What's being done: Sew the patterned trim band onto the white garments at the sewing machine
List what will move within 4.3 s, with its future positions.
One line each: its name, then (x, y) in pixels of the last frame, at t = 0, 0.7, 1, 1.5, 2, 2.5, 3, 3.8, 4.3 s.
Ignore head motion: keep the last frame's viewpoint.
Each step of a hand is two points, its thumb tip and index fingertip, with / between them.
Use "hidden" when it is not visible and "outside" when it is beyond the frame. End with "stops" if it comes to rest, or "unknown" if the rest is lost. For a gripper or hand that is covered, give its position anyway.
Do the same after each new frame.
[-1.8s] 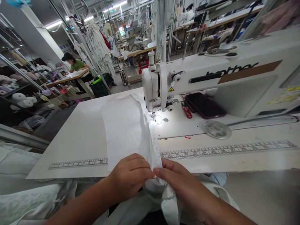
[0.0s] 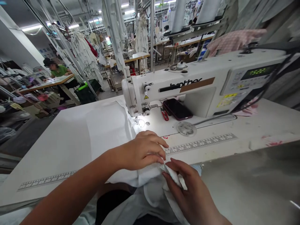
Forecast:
white garment with patterned trim: (127, 141) (124, 140) (128, 151) (123, 157) (124, 158) (126, 151) (125, 154) (123, 138) (123, 142)
left hand: (164, 160)/(165, 163) (155, 163)/(148, 153) (137, 153)/(134, 136) (131, 136)/(134, 134) (137, 140)/(138, 136) (136, 132)/(136, 128) (139, 133)/(139, 131) (141, 151)/(147, 149) (135, 131)/(141, 130)
right hand: (166, 172)/(166, 160) (161, 161)/(152, 162) (165, 169)/(159, 173) (152, 179)/(145, 178) (160, 178)/(154, 178) (155, 165)/(151, 166) (151, 157)/(147, 156) (153, 153)/(146, 149) (147, 135)/(142, 132)

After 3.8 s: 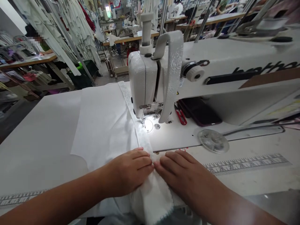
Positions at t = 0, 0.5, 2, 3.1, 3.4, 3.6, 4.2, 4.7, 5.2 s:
white garment with patterned trim: (122, 147) (122, 154) (127, 154) (135, 163) (137, 164) (135, 167) (133, 163) (134, 165) (136, 168)
left hand: (148, 172)/(156, 169) (140, 139)/(148, 138) (138, 132)/(143, 129) (143, 138)/(145, 131) (143, 138)/(146, 131) (141, 141)/(142, 139) (143, 135)/(145, 134) (142, 137)/(145, 135) (144, 137)/(147, 129)
right hand: (164, 173)/(154, 165) (155, 143)/(149, 139) (161, 141)/(154, 142) (159, 138)/(149, 135) (161, 138)/(147, 132) (160, 138)/(145, 133) (162, 142)/(147, 138) (151, 128)/(155, 133) (151, 126)/(157, 131)

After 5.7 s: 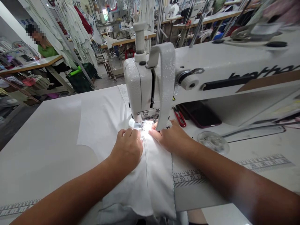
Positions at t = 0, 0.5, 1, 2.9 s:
white garment with patterned trim: (136, 175) (138, 174) (137, 173) (137, 166)
left hand: (140, 140)/(140, 140) (140, 141)/(141, 131) (141, 139)/(143, 132) (139, 134)/(141, 127)

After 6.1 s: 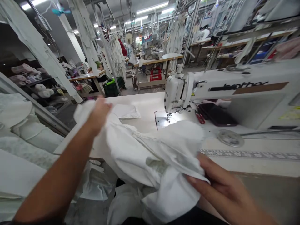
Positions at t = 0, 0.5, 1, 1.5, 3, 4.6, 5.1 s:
white garment with patterned trim: (145, 156) (133, 151) (123, 140) (126, 150) (128, 138) (131, 137) (117, 132)
left hand: (114, 103)/(108, 96) (153, 143)/(155, 144) (159, 150)/(155, 153) (132, 134)/(133, 131) (146, 155)/(147, 159) (145, 138)/(142, 127) (118, 138)/(119, 132)
right hand: (187, 177)/(179, 156) (177, 159)/(173, 143) (177, 151)/(173, 147) (180, 191)/(173, 197) (148, 152)/(154, 162) (157, 131)/(148, 128) (149, 93)/(145, 94)

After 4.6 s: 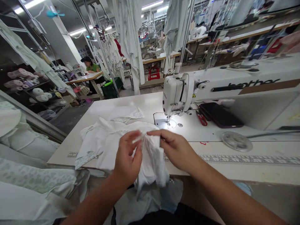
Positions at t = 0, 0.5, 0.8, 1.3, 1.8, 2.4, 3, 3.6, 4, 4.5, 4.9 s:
white garment with patterned trim: (127, 147) (113, 139) (93, 109) (120, 131) (128, 120) (130, 122) (129, 121) (128, 120) stops
left hand: (142, 148)/(139, 135) (115, 145)/(116, 138) (103, 93)/(107, 90) (158, 136)/(159, 132) (164, 118)/(166, 118) (163, 126)/(163, 128) (168, 130)/(167, 133) (167, 128)/(167, 132) (167, 128)/(167, 131) (169, 125)/(167, 130) (169, 125)/(168, 128)
right hand: (155, 139)/(146, 136) (145, 96)/(140, 98) (160, 79)/(147, 68) (172, 149)/(161, 146) (178, 135)/(176, 132) (177, 137)/(172, 135) (175, 135)/(172, 132) (176, 132)/(171, 129) (176, 132)/(172, 131) (177, 129)/(175, 132) (180, 129)/(172, 132)

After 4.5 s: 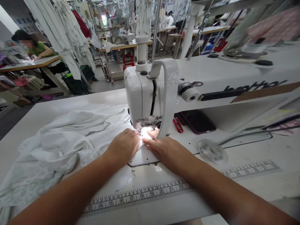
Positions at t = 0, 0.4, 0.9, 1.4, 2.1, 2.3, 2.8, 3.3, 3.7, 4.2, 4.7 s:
white garment with patterned trim: (75, 141) (71, 143) (67, 144) (67, 143) (71, 144) (70, 144) (72, 138) (72, 133) (72, 135) (77, 142) (82, 144)
left hand: (139, 140)/(138, 144) (138, 140)/(139, 142) (140, 143)/(140, 146) (143, 138)/(136, 142) (138, 148)/(141, 149) (136, 149)/(140, 150) (136, 142)/(139, 142) (134, 136)/(136, 137) (136, 136)/(137, 136) (107, 171)/(119, 168) (133, 146)/(134, 150)
right hand: (149, 144)/(147, 148) (152, 144)/(144, 148) (148, 140)/(147, 147) (147, 136)/(147, 141) (152, 140)/(152, 146) (153, 142)/(152, 148) (156, 138)/(148, 138) (155, 136)/(147, 133) (153, 135)/(148, 133) (155, 150)/(141, 139) (145, 154)/(137, 150)

